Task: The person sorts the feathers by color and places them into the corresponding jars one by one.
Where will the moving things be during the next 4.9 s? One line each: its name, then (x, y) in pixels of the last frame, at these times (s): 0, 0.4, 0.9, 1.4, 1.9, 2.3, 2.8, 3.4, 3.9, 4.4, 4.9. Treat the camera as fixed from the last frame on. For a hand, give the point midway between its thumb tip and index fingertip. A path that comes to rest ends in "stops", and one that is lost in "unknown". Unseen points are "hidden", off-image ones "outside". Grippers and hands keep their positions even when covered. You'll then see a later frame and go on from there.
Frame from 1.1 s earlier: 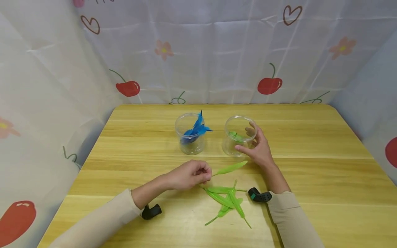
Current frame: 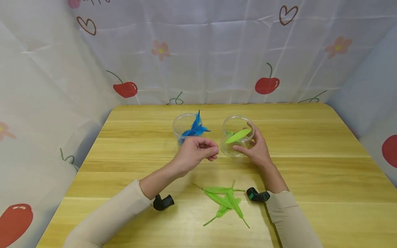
green feather: (237, 136) (237, 129) (235, 138) (223, 160) stops
left hand: (220, 151) (227, 140) (229, 139) (229, 141) (215, 149) (208, 157) (202, 170) (201, 180) (198, 185) stops

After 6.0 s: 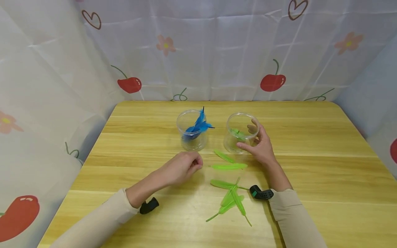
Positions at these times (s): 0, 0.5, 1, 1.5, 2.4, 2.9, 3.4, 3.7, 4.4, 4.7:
green feather: (227, 167) (234, 149) (243, 132) (245, 122) (242, 132) (241, 136) (241, 136) hidden hidden hidden
left hand: (203, 167) (209, 154) (218, 140) (225, 131) (234, 132) (233, 142) (224, 153) (219, 154) stops

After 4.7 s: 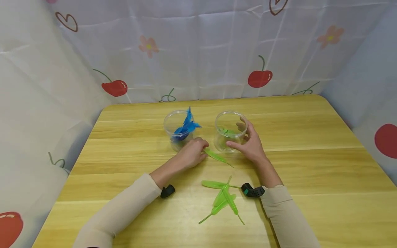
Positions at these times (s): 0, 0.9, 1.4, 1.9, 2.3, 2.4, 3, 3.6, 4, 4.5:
green feather: (218, 157) (220, 160) (221, 159) (225, 158) (224, 157) (223, 151) (236, 134) (230, 120) (229, 135) (229, 135)
left hand: (210, 151) (209, 156) (210, 159) (214, 165) (212, 162) (212, 160) (226, 142) (223, 127) (223, 128) (222, 132)

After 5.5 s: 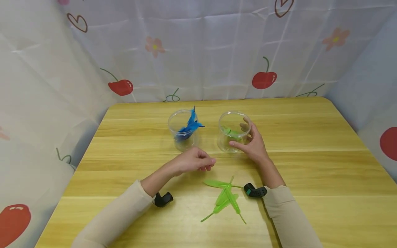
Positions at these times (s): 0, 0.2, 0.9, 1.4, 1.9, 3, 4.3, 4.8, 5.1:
green feather: (219, 184) (219, 184) (219, 184) (220, 184) (220, 182) (222, 160) (229, 127) (230, 130) (242, 131)
left hand: (215, 166) (212, 168) (204, 179) (207, 183) (209, 181) (209, 161) (220, 133) (223, 133) (223, 135)

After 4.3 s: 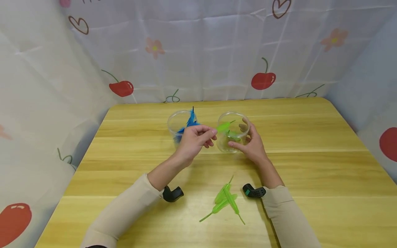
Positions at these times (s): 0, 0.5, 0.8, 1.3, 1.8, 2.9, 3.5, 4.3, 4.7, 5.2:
green feather: (224, 127) (225, 129) (237, 131) stops
green feather: (232, 202) (232, 202) (232, 202) (232, 202) (232, 202) (232, 202) (232, 202) (232, 201) (230, 193) (233, 171)
left hand: (218, 133) (221, 133) (221, 135) (223, 144) (225, 156) (229, 179) (229, 188) (225, 189) (223, 181) (222, 166)

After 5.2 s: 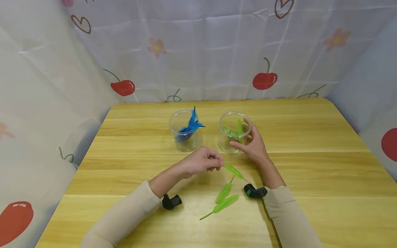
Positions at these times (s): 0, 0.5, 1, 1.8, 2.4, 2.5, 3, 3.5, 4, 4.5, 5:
green feather: (234, 171) (231, 145) (226, 128) (232, 135) stops
left hand: (224, 165) (220, 145) (216, 132) (223, 128) (222, 150) (220, 153) (217, 161) (219, 177) (216, 196) (217, 203) (219, 206)

